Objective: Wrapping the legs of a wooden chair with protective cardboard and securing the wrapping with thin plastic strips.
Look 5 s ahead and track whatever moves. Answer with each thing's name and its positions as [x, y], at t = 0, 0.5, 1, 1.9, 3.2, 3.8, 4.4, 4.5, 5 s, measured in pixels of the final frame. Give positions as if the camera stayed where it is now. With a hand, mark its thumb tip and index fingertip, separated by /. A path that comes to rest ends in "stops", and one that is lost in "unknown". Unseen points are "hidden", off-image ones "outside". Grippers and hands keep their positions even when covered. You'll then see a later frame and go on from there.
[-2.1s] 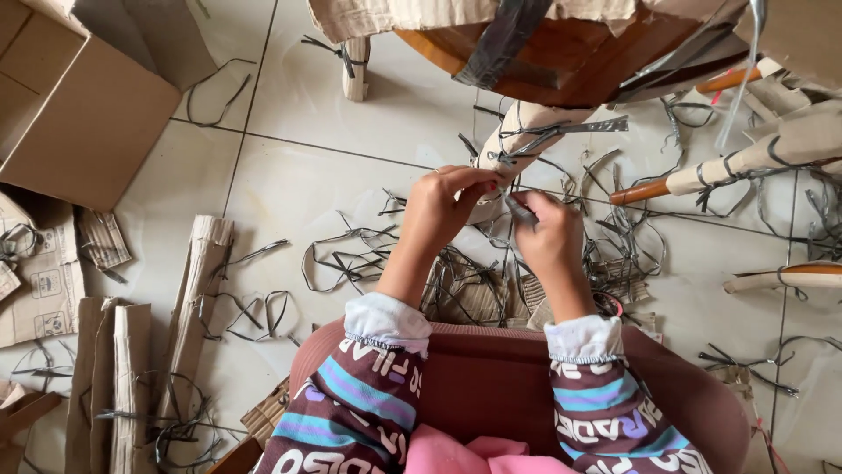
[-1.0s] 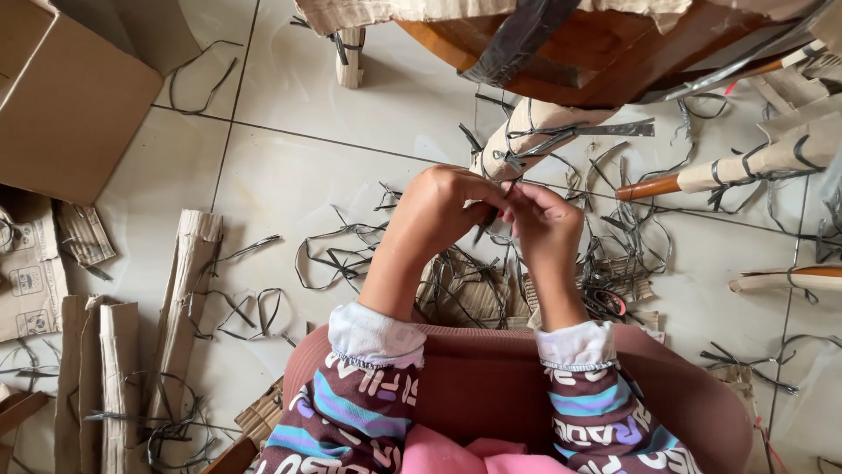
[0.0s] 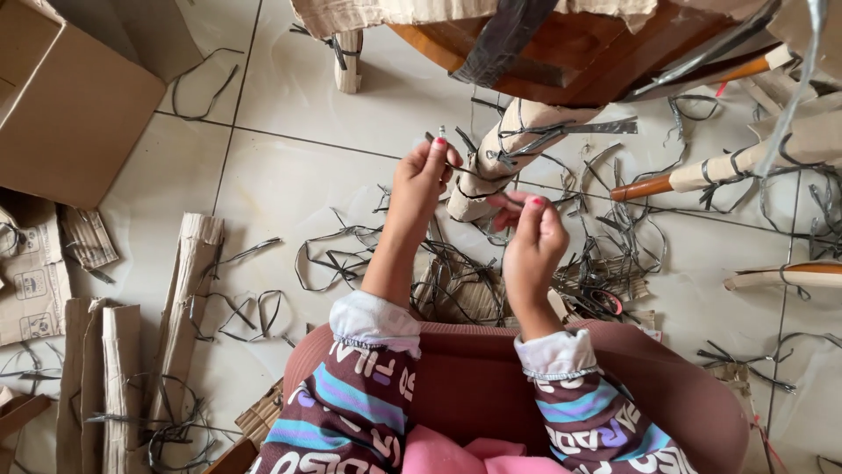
thin dark plastic strip: [484, 182] [475, 182] [505, 181] [498, 190] [493, 192] [490, 184] [488, 180] [492, 180] [497, 178]
left hand: [446, 143]/[460, 164] [430, 121]/[441, 135] [490, 128]/[494, 152] [492, 185]/[486, 187] [493, 190]/[483, 184] [480, 190]/[479, 191] [485, 196]/[476, 187] [485, 194]/[484, 182] [482, 194]/[484, 183]
right hand: [535, 198]/[506, 197] [481, 218]/[488, 231] [528, 201]/[533, 219] [490, 217]/[504, 236] [483, 196]/[485, 197] [483, 196]/[488, 188] [496, 190]/[502, 180] [497, 189]/[506, 177] [492, 199]/[505, 174]

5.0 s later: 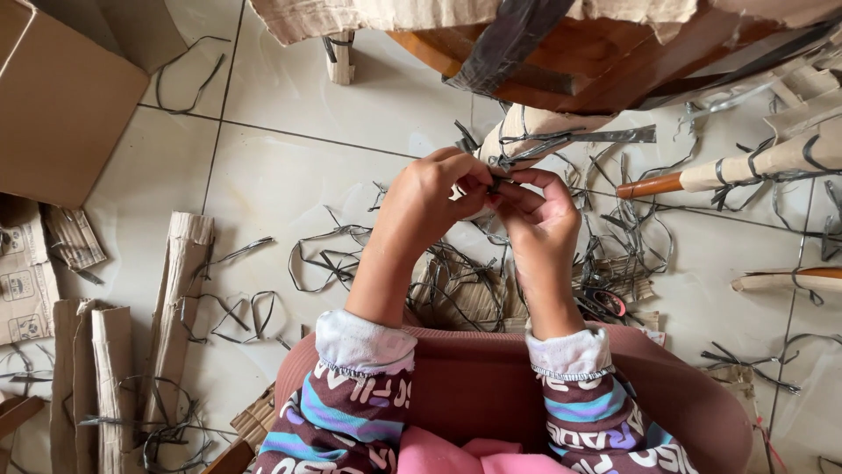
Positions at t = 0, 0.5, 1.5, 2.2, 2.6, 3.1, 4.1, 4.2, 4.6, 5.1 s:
thin dark plastic strip: hidden hidden hidden [411, 254] [555, 205] [513, 190] [485, 191] [484, 192] [475, 212] [476, 227]
left hand: [483, 194]/[485, 182] [488, 193]/[485, 182] [453, 178]/[446, 151] [410, 200]/[391, 170] [420, 196]/[406, 179] [444, 176]/[450, 111] [459, 186]/[465, 186] [463, 191]/[466, 191] [467, 210]/[469, 207] [475, 220]/[478, 216]
right hand: [493, 199]/[507, 173] [495, 196]/[512, 174] [496, 228]/[504, 219] [417, 249]/[422, 249] [557, 208]/[562, 217] [541, 162]/[543, 157] [502, 189]/[506, 195] [500, 199]/[502, 204] [479, 215]/[474, 214] [467, 224]/[480, 224]

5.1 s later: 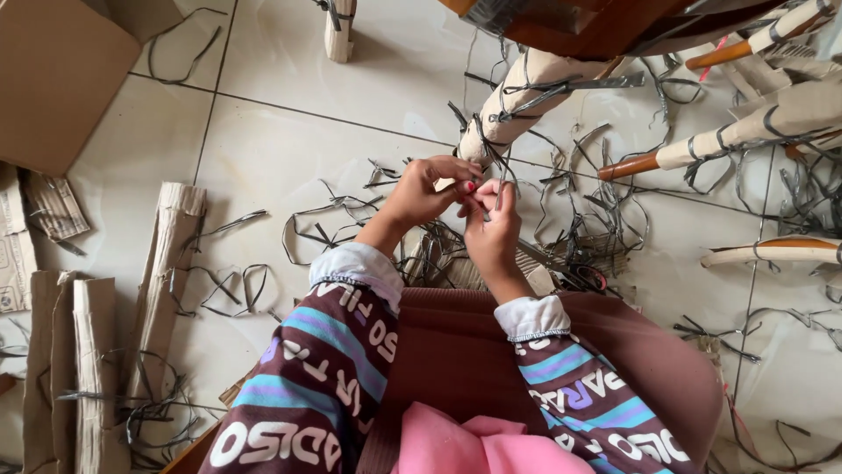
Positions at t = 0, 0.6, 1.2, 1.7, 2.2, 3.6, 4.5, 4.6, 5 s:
thin dark plastic strip: [476, 195] [454, 180] [452, 178] [458, 156] [451, 142] [452, 188] stops
left hand: [477, 186]/[479, 182] [457, 147]/[459, 152] [463, 182]/[469, 178] [455, 147]/[455, 135] [442, 136]/[441, 131] [447, 181]/[449, 179] [450, 187]/[456, 181] [451, 188]/[458, 182] [460, 186]/[475, 177]
right hand: [467, 194]/[480, 193] [441, 201]/[454, 205] [459, 179]/[465, 175] [458, 186]/[468, 181] [431, 203]/[456, 147] [457, 193]/[455, 190] [444, 205]/[444, 205] stops

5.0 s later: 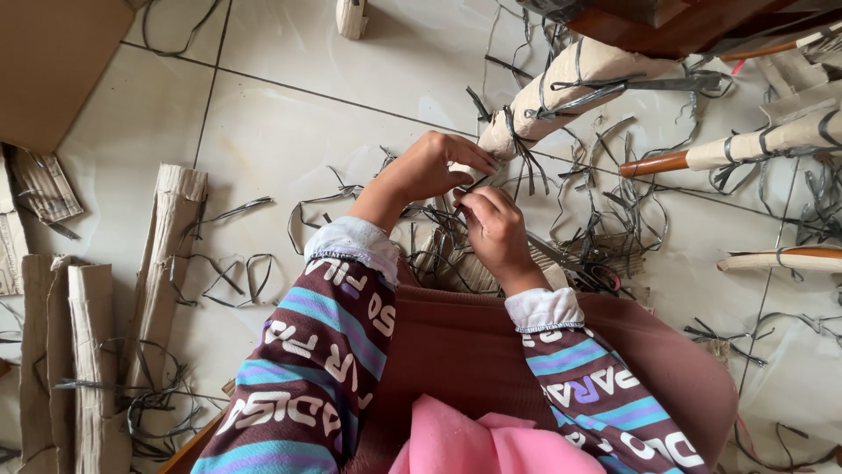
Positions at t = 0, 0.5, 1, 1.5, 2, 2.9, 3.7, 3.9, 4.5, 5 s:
thin dark plastic strip: [474, 184] [475, 180] [473, 177] [476, 172] [475, 176] [484, 158] [491, 169] stops
left hand: [479, 183]/[497, 175] [479, 185]/[489, 184] [479, 164]/[483, 158] [473, 169]/[472, 155] [457, 166]/[458, 180] [462, 134]/[462, 147] [485, 165]/[473, 162] [481, 173]/[473, 170] [490, 171]/[482, 168] [489, 172]/[481, 171]
right hand: [459, 200]/[461, 203] [480, 181]/[484, 178] [481, 180]/[477, 180] [490, 183]/[481, 185] [500, 182]/[489, 180] [504, 181]/[506, 190] [495, 180]/[499, 192] [499, 179]/[500, 192] [495, 181]/[496, 193] [520, 179]/[510, 184]

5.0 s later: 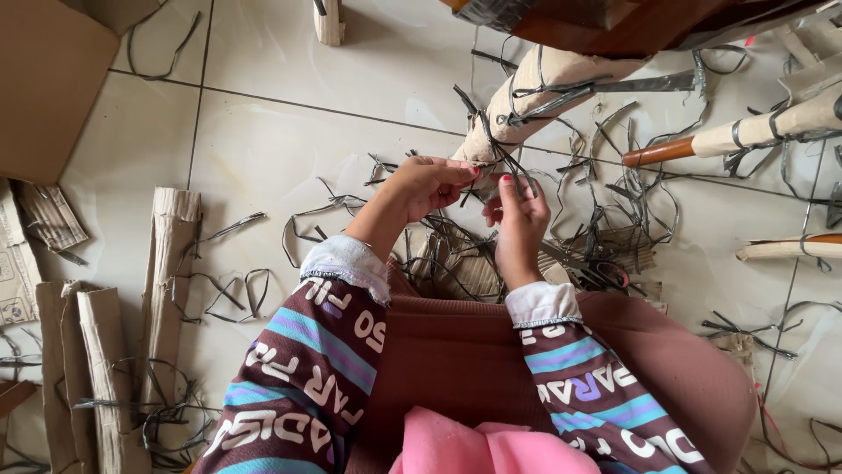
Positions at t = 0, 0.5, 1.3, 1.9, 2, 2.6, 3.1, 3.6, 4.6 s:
left hand: [475, 174]/[468, 173] [473, 174]/[469, 175] [476, 178]/[468, 174] [472, 175]/[472, 174] [472, 175]/[471, 174] [473, 177]/[471, 176] [472, 175]/[465, 181] [464, 169]/[456, 176] [482, 221]/[490, 201]
right hand: [505, 181]/[496, 186] [475, 183]/[478, 174] [481, 175]/[482, 174] [472, 172]/[477, 172] [476, 172]/[478, 172] [485, 180]/[478, 174] [473, 181]/[473, 174] [475, 183]/[478, 179] [548, 268]/[547, 263]

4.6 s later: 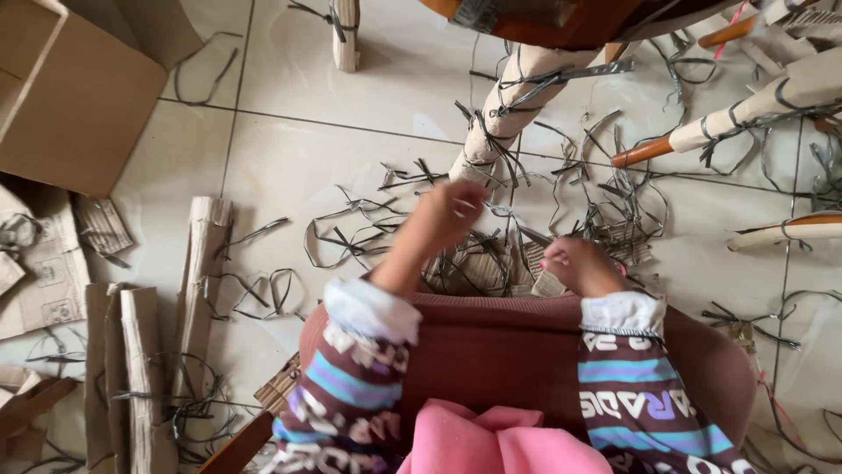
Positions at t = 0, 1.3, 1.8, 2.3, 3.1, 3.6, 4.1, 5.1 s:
thin gray plastic strip: [510, 217] [499, 206] [475, 197] [470, 201] [553, 125] [467, 170] [478, 202] [475, 197]
left hand: [482, 213]/[488, 196] [464, 206]/[460, 207] [456, 193]/[452, 193] [452, 201]/[457, 199] [446, 143]/[440, 93] [446, 181]/[448, 180] [472, 198]/[465, 197] [471, 208]/[469, 204]
right hand: [546, 263]/[546, 259] [525, 235]/[526, 238] [465, 232]/[469, 220] [476, 206]/[482, 208] [569, 131]/[566, 129] [502, 171]/[501, 183] [482, 207]/[480, 212] [473, 191]/[482, 196]

